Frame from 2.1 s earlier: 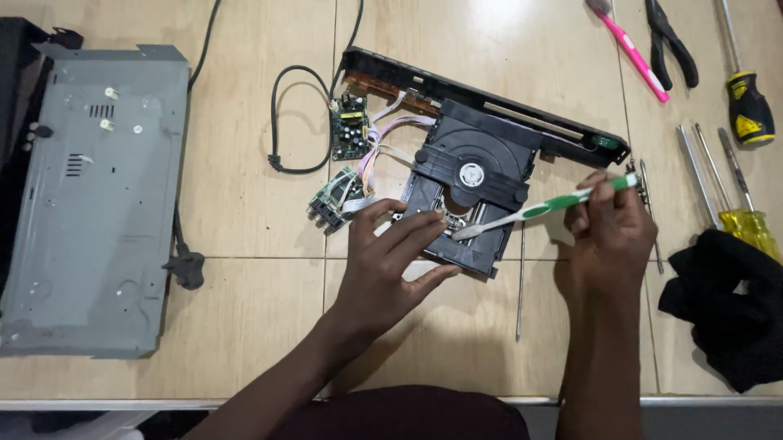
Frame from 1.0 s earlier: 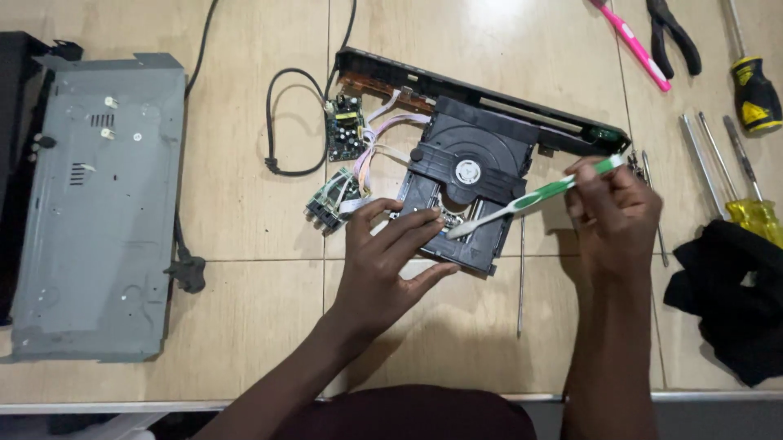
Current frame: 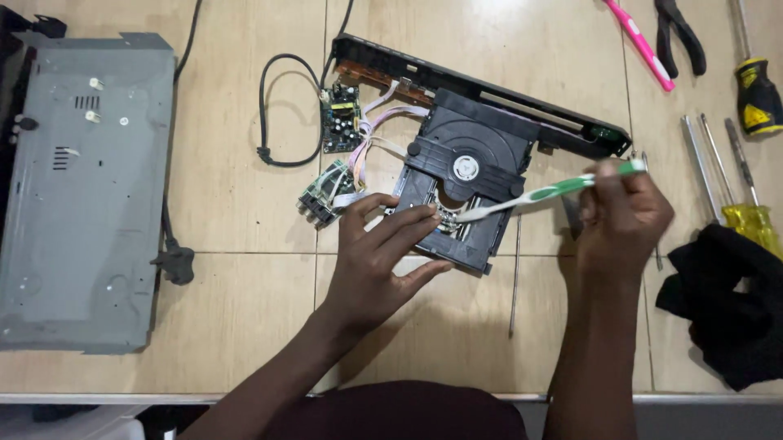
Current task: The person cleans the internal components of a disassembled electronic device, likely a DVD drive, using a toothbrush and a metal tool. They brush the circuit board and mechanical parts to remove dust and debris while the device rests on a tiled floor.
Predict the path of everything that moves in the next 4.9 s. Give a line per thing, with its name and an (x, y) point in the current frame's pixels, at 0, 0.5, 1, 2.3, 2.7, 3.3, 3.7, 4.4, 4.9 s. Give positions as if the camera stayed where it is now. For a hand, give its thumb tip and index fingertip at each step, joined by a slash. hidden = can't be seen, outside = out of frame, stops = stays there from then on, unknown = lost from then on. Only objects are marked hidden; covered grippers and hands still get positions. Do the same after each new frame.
green and white toothbrush: (551, 191) (537, 200) (534, 205) (468, 303) (455, 297) (459, 306) (466, 293) (571, 230) (555, 204)
left hand: (453, 265)/(438, 219) (456, 263)/(433, 207) (453, 262)/(428, 205) (456, 263)/(435, 218) (453, 261)/(439, 221) stops
right hand: (600, 165)/(588, 177) (576, 168)/(567, 183) (577, 181)/(572, 201) (447, 301)/(460, 330) (439, 296)/(439, 303) (444, 298)/(439, 324) (452, 287)/(455, 312) (558, 246)/(572, 233) (580, 229)/(594, 216)

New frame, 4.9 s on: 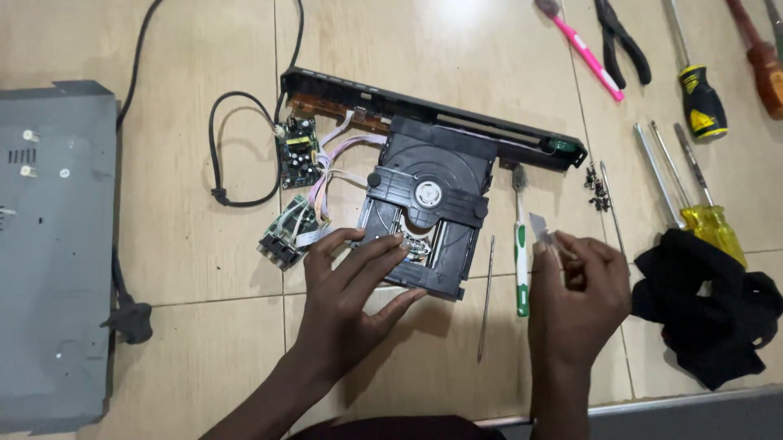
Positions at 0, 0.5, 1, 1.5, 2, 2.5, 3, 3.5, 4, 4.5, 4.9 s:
thin metal rod tool: (487, 299) (487, 299) (487, 299) (476, 294) (541, 264) (500, 219) (493, 228) (473, 223) (475, 222) (463, 232) (465, 235)
right hand: (544, 246)/(556, 232) (541, 236)/(555, 233) (545, 275)/(548, 281) (483, 317)/(485, 320) (505, 302)/(505, 309) (460, 237)/(458, 237) (449, 243)/(445, 241) (445, 244)/(437, 237) (448, 238)/(440, 248) (445, 241)/(429, 239) (446, 241)/(429, 239)

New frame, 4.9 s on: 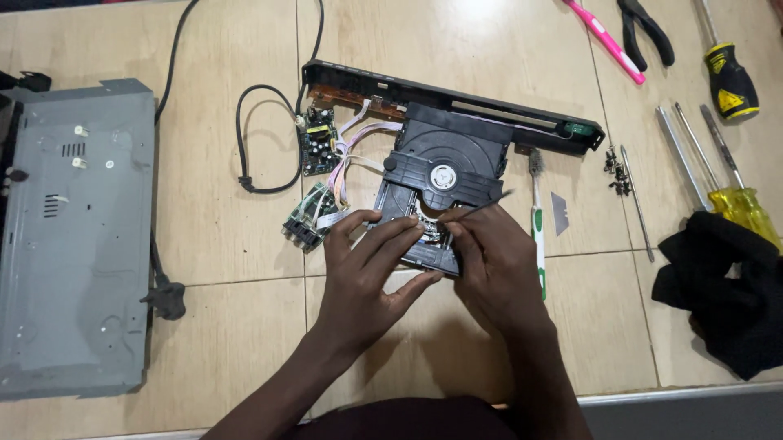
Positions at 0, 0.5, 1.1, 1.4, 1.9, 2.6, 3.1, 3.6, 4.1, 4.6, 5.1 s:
thin metal rod tool: (475, 210) (511, 209) (512, 214) (518, 217) (519, 265) (506, 264) (506, 266) (506, 263) (510, 259) stops
left hand: (442, 271)/(420, 231) (442, 273)/(423, 231) (442, 272)/(421, 232) (443, 273)/(421, 233) (440, 274)/(430, 246) stops
right hand: (458, 222)/(441, 221) (471, 229)/(461, 222) (468, 228)/(461, 223) (470, 230)/(463, 224) (464, 246)/(459, 242) (464, 249)/(458, 241) (463, 249)/(455, 246) (465, 249)/(458, 246) (467, 247)/(458, 244) (466, 248)/(457, 243) (467, 248)/(460, 249)

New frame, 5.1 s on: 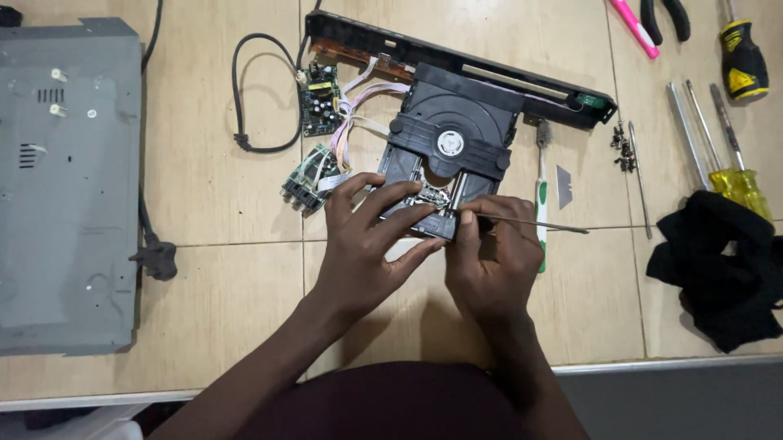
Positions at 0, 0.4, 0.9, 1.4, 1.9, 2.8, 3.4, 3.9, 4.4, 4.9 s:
thin metal rod tool: (519, 221) (513, 223) (513, 226) (516, 226) (512, 219) (508, 236) stops

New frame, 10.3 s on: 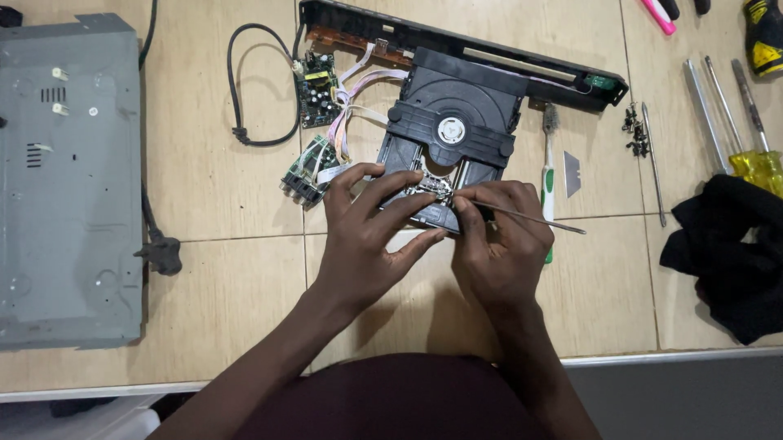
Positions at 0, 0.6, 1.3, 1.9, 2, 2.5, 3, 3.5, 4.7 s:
thin metal rod tool: (517, 214) (518, 214) (514, 223) (532, 225) (532, 228) (520, 216) stops
right hand: (466, 194)/(459, 195) (467, 194)/(461, 195) (466, 196)/(458, 195) (480, 197)/(475, 197) (482, 200)/(471, 200) (466, 193)/(460, 198) (461, 190)/(458, 196) (458, 188)/(460, 188) (459, 189)/(457, 195)

